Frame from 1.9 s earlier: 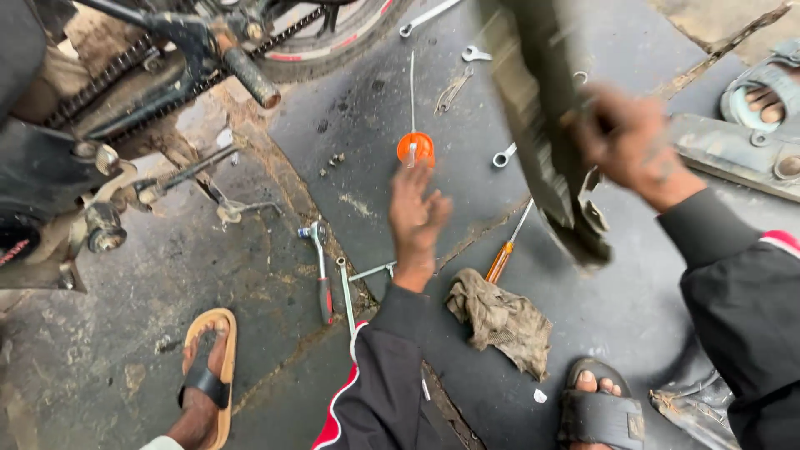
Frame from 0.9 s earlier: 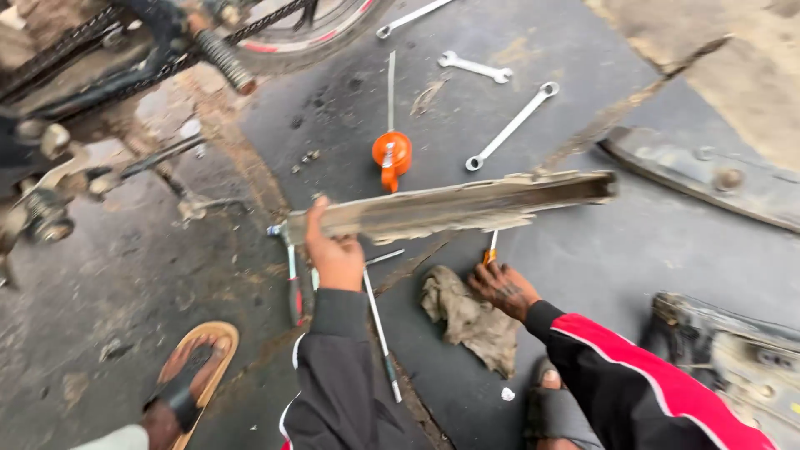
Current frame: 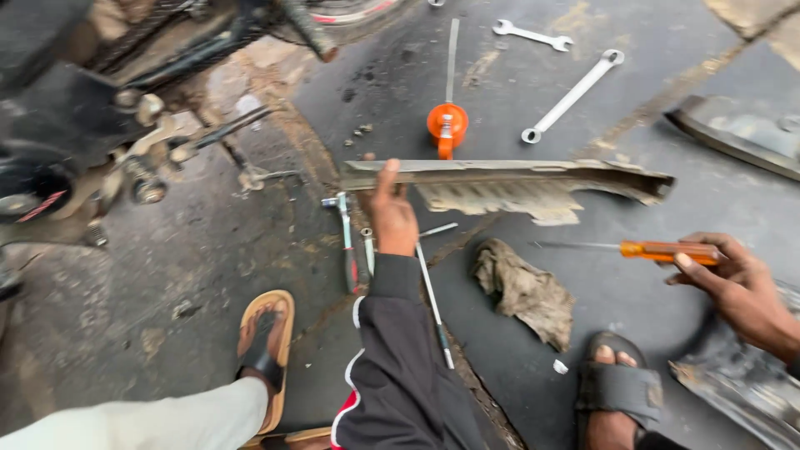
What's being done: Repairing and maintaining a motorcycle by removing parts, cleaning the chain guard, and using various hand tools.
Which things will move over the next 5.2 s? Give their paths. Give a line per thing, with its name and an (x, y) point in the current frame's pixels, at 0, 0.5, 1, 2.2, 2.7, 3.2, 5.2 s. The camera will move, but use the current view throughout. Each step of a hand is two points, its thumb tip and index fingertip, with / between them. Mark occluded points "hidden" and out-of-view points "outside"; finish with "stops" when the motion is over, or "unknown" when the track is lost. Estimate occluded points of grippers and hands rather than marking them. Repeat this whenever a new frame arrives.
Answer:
dirty grey chain guard: (506, 185) (525, 161) (518, 175) stops
orange-handled screwdriver: (635, 250) (609, 266) (583, 215) (633, 279) (596, 321) (554, 304) (514, 224)
left hand: (395, 169)/(370, 157) (366, 185)/(391, 190) (470, 180)/(499, 170) (620, 280)/(583, 253) (576, 322)/(582, 306) (529, 298)/(530, 285) (522, 242)/(525, 210)
right hand: (684, 263)/(682, 244) (627, 259)/(631, 245) (614, 212)/(612, 198) (614, 299)/(626, 291) (606, 330)/(600, 314) (557, 319)/(556, 303) (639, 248)/(614, 222)

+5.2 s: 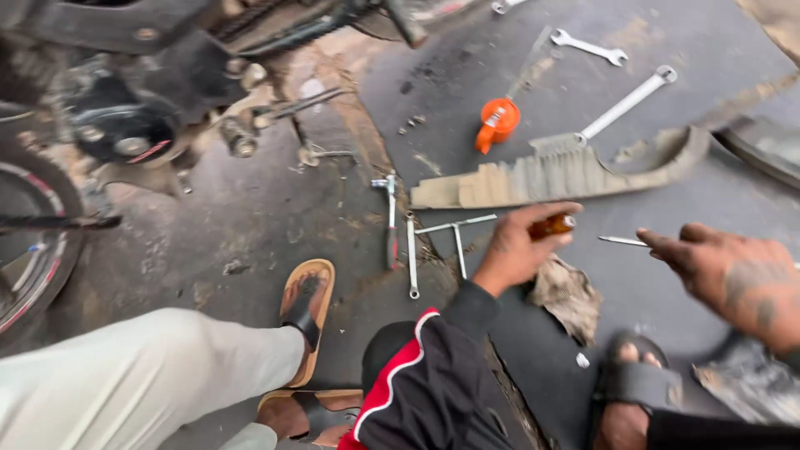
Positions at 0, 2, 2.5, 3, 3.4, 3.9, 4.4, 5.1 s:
dirty grey chain guard: (562, 175) (563, 176) (562, 175) (545, 177) (548, 191) (552, 194) (521, 188) (453, 188)
orange-handled screwdriver: (556, 225) hidden (696, 340) (747, 284) (636, 230) (521, 219) (546, 219) (618, 252)
left hand: (570, 241)/(578, 209) (483, 198)/(446, 182) (471, 176)/(454, 185) (444, 164)/(440, 184) (468, 160)/(454, 159) (466, 166)/(451, 164) (439, 161)/(423, 155) (372, 156)/(347, 140)

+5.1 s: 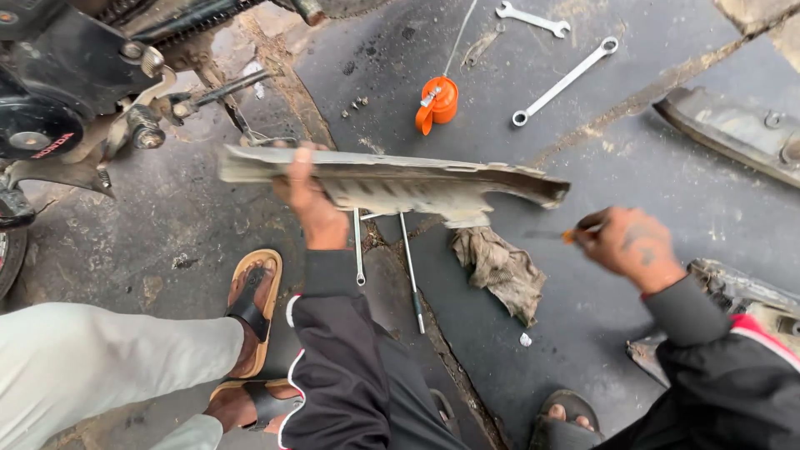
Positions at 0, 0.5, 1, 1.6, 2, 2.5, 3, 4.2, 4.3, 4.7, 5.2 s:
dirty grey chain guard: (398, 181) (389, 151) (354, 143) (354, 138) (362, 142) (365, 146) (371, 142) (383, 167) (379, 162) (392, 187) (384, 167)
orange-handled screwdriver: (570, 236) (564, 214) (582, 213) (567, 222) (565, 222) (584, 209) (566, 220) (570, 245) (570, 237) (586, 243) (572, 241)
left hand: (305, 154)/(284, 139) (364, 143)/(275, 128) (330, 158)/(234, 129) (351, 153)/(247, 129) (350, 150)/(250, 132) (342, 149)/(245, 140) (352, 150)/(253, 133) (342, 151)/(281, 126) (340, 146)/(277, 127) (339, 136)/(291, 146) (354, 129)/(285, 129)
right hand: (575, 235)/(580, 228) (571, 222)/(574, 210) (589, 227)/(589, 212) (574, 225)/(577, 221) (573, 227)/(576, 221) (593, 217)/(584, 208) (572, 227)/(568, 219) (575, 245)/(576, 240) (576, 243)/(577, 235) (592, 244)/(589, 239) (582, 239)/(580, 234)

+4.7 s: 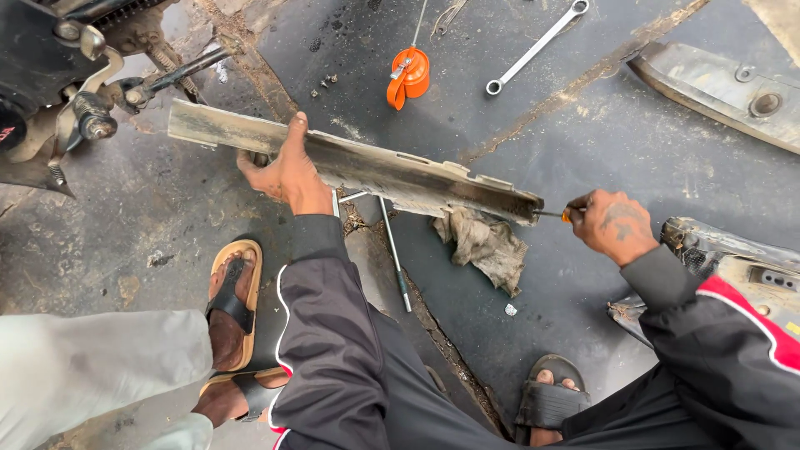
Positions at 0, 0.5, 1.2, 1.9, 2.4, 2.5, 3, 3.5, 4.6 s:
dirty grey chain guard: (362, 169) (351, 148) (345, 156) (344, 153) (345, 154) (345, 158) (345, 156) (344, 153) (352, 160)
orange-handled screwdriver: (566, 215) (552, 214) (561, 218) (556, 223) (542, 220) (548, 223) (546, 213) (540, 211) (529, 211)
left hand: (298, 117)/(246, 130) (313, 108)/(236, 111) (293, 112)/(218, 130) (295, 113)/(216, 139) (299, 115)/(219, 142) (300, 116)/(221, 143) (297, 117)/(222, 146) (297, 115)/(217, 151) (296, 120)/(227, 144)
right hand: (572, 215)/(569, 210) (562, 211)/(560, 205) (561, 223)/(568, 211) (553, 228)/(562, 220) (540, 226)/(546, 216) (542, 224)/(546, 217) (544, 219)/(549, 214) (540, 225)/(546, 210) (537, 215)/(537, 206)

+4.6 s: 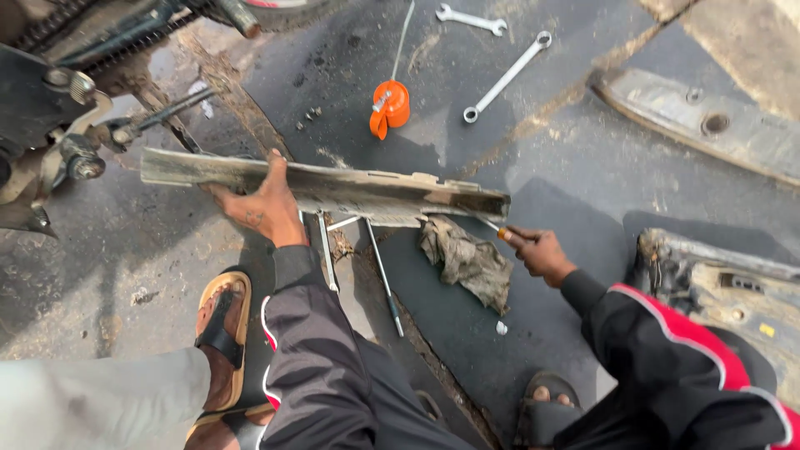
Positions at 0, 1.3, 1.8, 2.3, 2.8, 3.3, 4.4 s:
dirty grey chain guard: (330, 191) (328, 193) (348, 140) (358, 143) (329, 181) (328, 159) (325, 160)
orange-handled screwdriver: (504, 233) (521, 229) (515, 234) (524, 241) (524, 246) (520, 243) (492, 238)
left hand: (274, 156)/(205, 181) (268, 154)/(199, 172) (356, 168)/(340, 164) (377, 165)/(352, 165) (359, 202)/(341, 208) (360, 191)/(333, 194) (360, 196)/(342, 196)
right hand: (512, 236)/(511, 228) (517, 233)/(524, 224) (513, 241)/(515, 229) (523, 247)/(523, 232) (528, 253)/(521, 238) (522, 253)/(518, 236) (502, 257)/(503, 245)

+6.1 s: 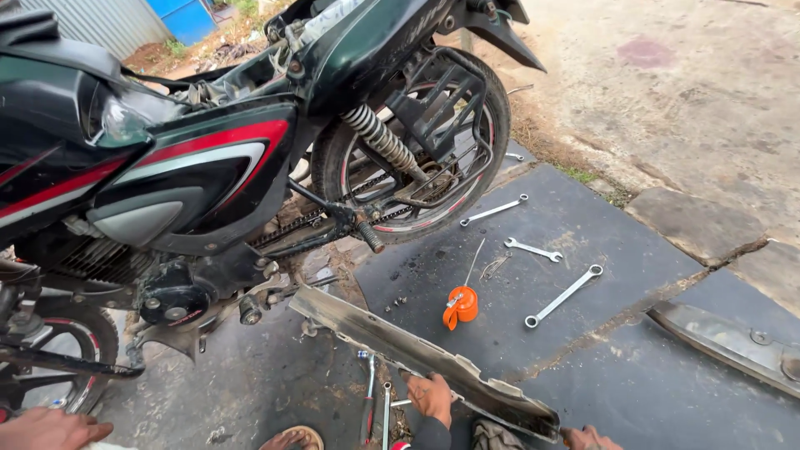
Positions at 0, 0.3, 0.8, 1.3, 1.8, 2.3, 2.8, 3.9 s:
dirty grey chain guard: (422, 360) (413, 351) (414, 356) (416, 357) (423, 344) (427, 346) (422, 365) (421, 375)
orange-handled screwdriver: hidden (577, 435) outside outside (556, 449) outside outside outside
left hand: outside/(107, 426) (353, 363)/(332, 354) (426, 371)/(400, 366) (424, 376)/(395, 371) (435, 372)/(404, 357) (435, 372)/(407, 357) (424, 375)/(415, 379) (421, 385)/(409, 396)

